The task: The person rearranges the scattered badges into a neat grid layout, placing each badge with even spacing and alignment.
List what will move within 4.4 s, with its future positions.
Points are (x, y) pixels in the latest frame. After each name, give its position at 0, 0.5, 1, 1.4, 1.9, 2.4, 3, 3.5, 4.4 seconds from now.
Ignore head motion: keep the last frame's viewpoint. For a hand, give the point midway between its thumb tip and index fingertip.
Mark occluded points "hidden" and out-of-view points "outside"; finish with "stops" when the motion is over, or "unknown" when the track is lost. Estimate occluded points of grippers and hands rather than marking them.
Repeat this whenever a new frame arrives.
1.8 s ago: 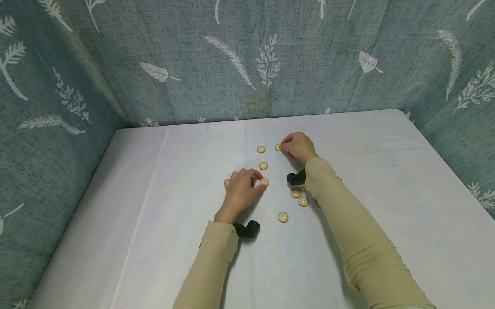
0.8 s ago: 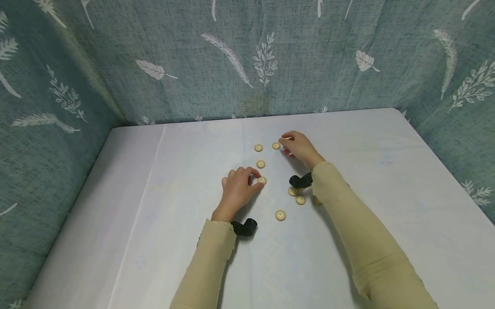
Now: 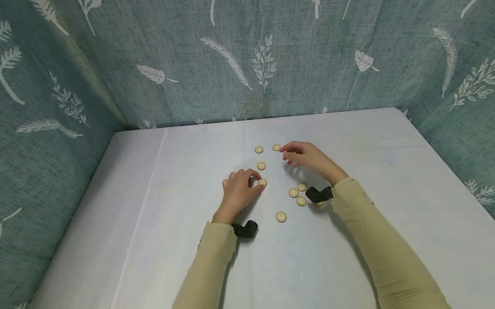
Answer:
right hand: (276, 153) (279, 170) (275, 176) (271, 186) (269, 196) (271, 203) (274, 214) stops

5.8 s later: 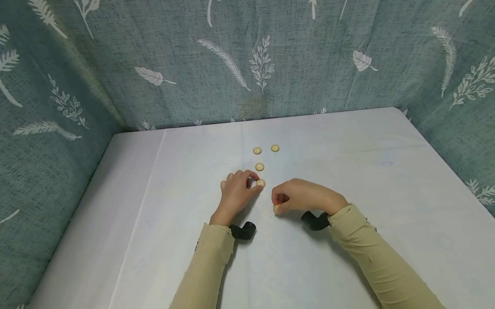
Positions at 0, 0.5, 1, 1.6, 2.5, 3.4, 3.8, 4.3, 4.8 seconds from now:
round gold badge: (277, 209) (278, 198) (283, 181) (293, 173) (295, 173) (285, 169) (283, 166) (279, 164) (278, 164)
right hand: (271, 210) (271, 199) (276, 181) (285, 172) (287, 172) (278, 168) (275, 166) (273, 164) (272, 162)

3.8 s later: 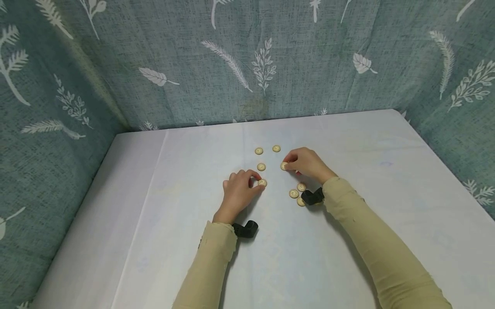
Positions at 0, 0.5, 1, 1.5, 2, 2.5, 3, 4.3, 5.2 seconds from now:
right hand: (277, 166) (275, 164) (273, 163) (274, 159) (277, 158) (280, 163) (285, 169) (293, 180) (294, 188)

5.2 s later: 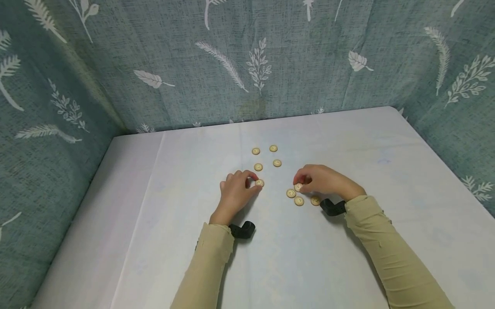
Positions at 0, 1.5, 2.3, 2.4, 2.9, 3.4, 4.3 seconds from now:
round gold badge: (299, 187) (297, 189) (298, 185) (297, 184) (296, 184) (294, 183) (287, 180)
right hand: (291, 187) (289, 189) (290, 182) (290, 182) (288, 181) (285, 180) (279, 178)

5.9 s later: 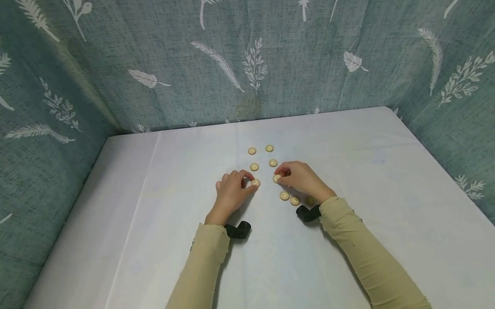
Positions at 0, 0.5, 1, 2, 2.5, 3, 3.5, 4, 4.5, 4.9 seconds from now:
right hand: (270, 178) (270, 179) (270, 178) (270, 175) (269, 179) (269, 180) (276, 176) (279, 185) (279, 191) (277, 195)

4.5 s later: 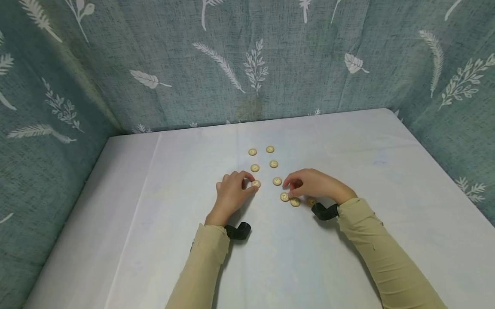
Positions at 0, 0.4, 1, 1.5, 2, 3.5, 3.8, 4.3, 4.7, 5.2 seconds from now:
round gold badge: (285, 197) (285, 197) (284, 197) (285, 198) (284, 195) (297, 176) (300, 175) stops
right hand: (279, 192) (277, 196) (277, 197) (279, 198) (277, 198) (291, 176) (294, 174) (296, 174) (294, 171) (293, 170)

